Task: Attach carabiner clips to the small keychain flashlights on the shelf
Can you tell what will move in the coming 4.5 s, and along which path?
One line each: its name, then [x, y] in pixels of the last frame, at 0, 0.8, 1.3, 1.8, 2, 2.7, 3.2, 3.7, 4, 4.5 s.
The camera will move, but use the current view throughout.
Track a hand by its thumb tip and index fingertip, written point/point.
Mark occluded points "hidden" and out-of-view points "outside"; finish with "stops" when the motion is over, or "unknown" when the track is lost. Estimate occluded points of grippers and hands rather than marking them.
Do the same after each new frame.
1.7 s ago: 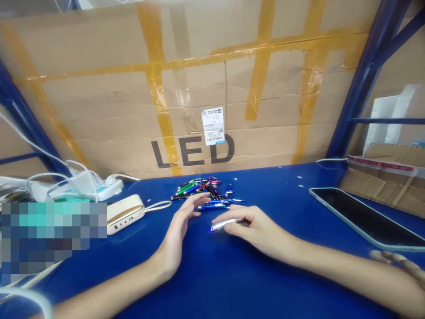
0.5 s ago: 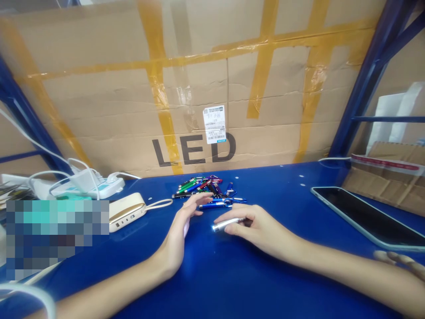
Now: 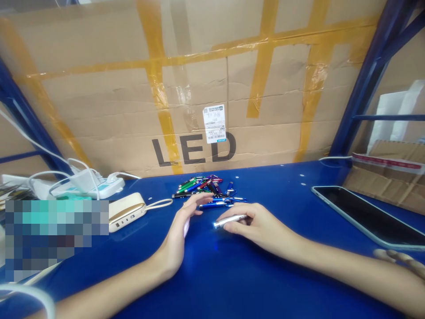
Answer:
silver keychain flashlight: [228, 221] [226, 220] [222, 223] [208, 223] [206, 222] [210, 210] [205, 210] [214, 215] [212, 211] [213, 216]
left hand: [194, 200]/[212, 194] [193, 200]/[213, 196] [193, 201]/[212, 196] [195, 200]/[212, 197] [214, 217]/[223, 212] [210, 208]/[212, 209] [212, 206]/[210, 203] [215, 215]/[221, 214] [213, 210]/[215, 196] [215, 218]/[220, 194]
right hand: [222, 224]/[215, 225] [223, 219]/[212, 221] [226, 209]/[212, 224] [231, 219]/[222, 222] [232, 216]/[220, 214] [239, 209]/[228, 203] [227, 220]/[218, 214] [232, 212]/[227, 209] [231, 203]/[224, 197] [224, 215]/[218, 197]

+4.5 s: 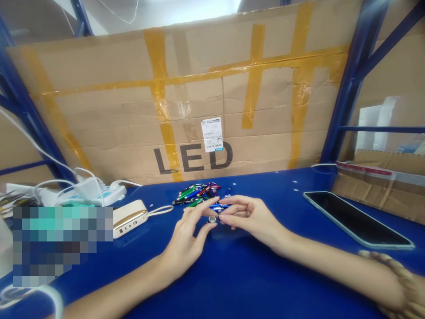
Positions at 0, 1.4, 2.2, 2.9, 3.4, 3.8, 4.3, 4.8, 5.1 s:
silver keychain flashlight: [212, 220] [216, 230] [219, 241] [214, 234] [217, 226] [212, 224] [210, 212] [207, 214] [206, 212]
left hand: [213, 222]/[217, 200] [218, 226]/[222, 223] [222, 230]/[219, 230] [216, 221]/[215, 216] [217, 226]/[218, 214] [222, 227]/[227, 221] [211, 213]/[217, 214] [214, 213]/[218, 217] [215, 213]/[218, 213]
right hand: [221, 218]/[216, 203] [223, 236]/[212, 218] [223, 236]/[216, 219] [230, 223]/[221, 217] [227, 228]/[218, 220] [228, 220]/[223, 221] [225, 223]/[214, 210] [225, 226]/[221, 224] [227, 212]/[225, 212]

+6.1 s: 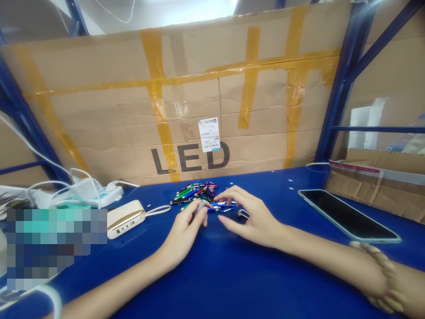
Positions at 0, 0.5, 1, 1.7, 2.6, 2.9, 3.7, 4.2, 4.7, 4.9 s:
silver keychain flashlight: [200, 208] [196, 203] [196, 204] [199, 208] [210, 218] [209, 217] [193, 206] [200, 212] [195, 208] [196, 209]
silver carabiner clip: [242, 214] hidden hidden hidden hidden hidden [238, 212] [225, 224] [215, 212] [215, 211]
left hand: [208, 206]/[210, 214] [203, 200]/[206, 209] [204, 201]/[207, 209] [206, 204]/[209, 213] [217, 221]/[220, 227] [215, 217]/[218, 223] [206, 203]/[204, 217] [216, 216]/[207, 224] [214, 211]/[204, 216] [212, 210]/[203, 216]
right hand: [223, 215]/[214, 203] [223, 220]/[214, 214] [221, 226]/[208, 217] [218, 226]/[218, 226] [220, 214]/[212, 213] [219, 219]/[211, 219] [232, 215]/[236, 213] [215, 229]/[210, 221] [217, 215]/[214, 217] [218, 209]/[210, 207]

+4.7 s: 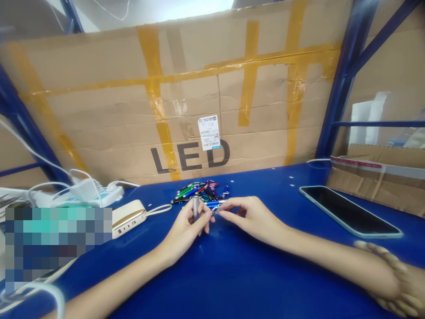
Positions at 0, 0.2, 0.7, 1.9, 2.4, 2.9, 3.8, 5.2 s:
left hand: [216, 209]/[205, 215] [213, 209]/[204, 215] [211, 205]/[201, 214] [218, 211]/[208, 218] [208, 204]/[199, 214] [211, 208]/[201, 216] [210, 211]/[202, 223] [215, 212]/[210, 213]
right hand: [219, 213]/[216, 215] [220, 207]/[211, 206] [218, 213]/[208, 205] [222, 220]/[204, 206] [219, 213]/[213, 203] [219, 222]/[216, 201] [217, 217]/[215, 205] [220, 208]/[214, 209]

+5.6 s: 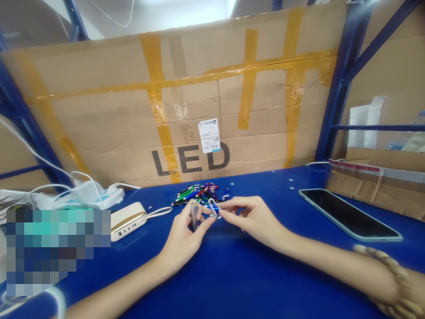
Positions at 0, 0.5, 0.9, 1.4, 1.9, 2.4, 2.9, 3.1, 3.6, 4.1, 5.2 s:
silver keychain flashlight: [194, 216] [196, 213] [198, 211] [197, 213] [198, 213] [201, 216] [198, 213] [198, 213] [204, 218] [206, 219] [193, 213]
silver carabiner clip: [214, 208] [221, 213] [217, 213] [221, 218] [216, 223] [217, 225] [215, 218] [216, 217] [220, 224] stops
right hand: [220, 212]/[214, 208] [217, 212]/[216, 220] [218, 218]/[214, 218] [218, 222]/[211, 218] [217, 223]/[211, 220] [219, 230]/[212, 229] [220, 223]/[210, 218] [220, 222]/[210, 216] [219, 228]/[215, 229] [220, 228]/[224, 234] [221, 228]/[224, 230]

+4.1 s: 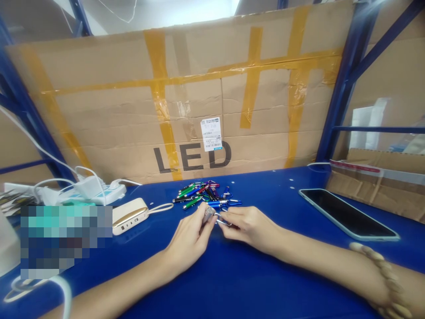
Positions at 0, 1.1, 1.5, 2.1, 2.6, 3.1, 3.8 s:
silver keychain flashlight: [207, 215] [195, 209] [195, 208] [196, 209] [206, 216] [207, 216] [200, 212]
silver carabiner clip: [223, 221] [222, 219] [222, 215] [218, 211] [219, 216] [219, 214] [217, 202]
left hand: [216, 218]/[214, 219] [217, 212]/[209, 210] [217, 212]/[203, 210] [219, 215]/[208, 212] [214, 220]/[209, 221] [217, 221]/[210, 221] [226, 224]/[211, 215]
right hand: [221, 224]/[224, 230] [222, 224]/[224, 226] [223, 218]/[223, 220] [221, 215]/[225, 226] [221, 220]/[218, 219] [221, 217]/[225, 225] [220, 206]/[216, 211]

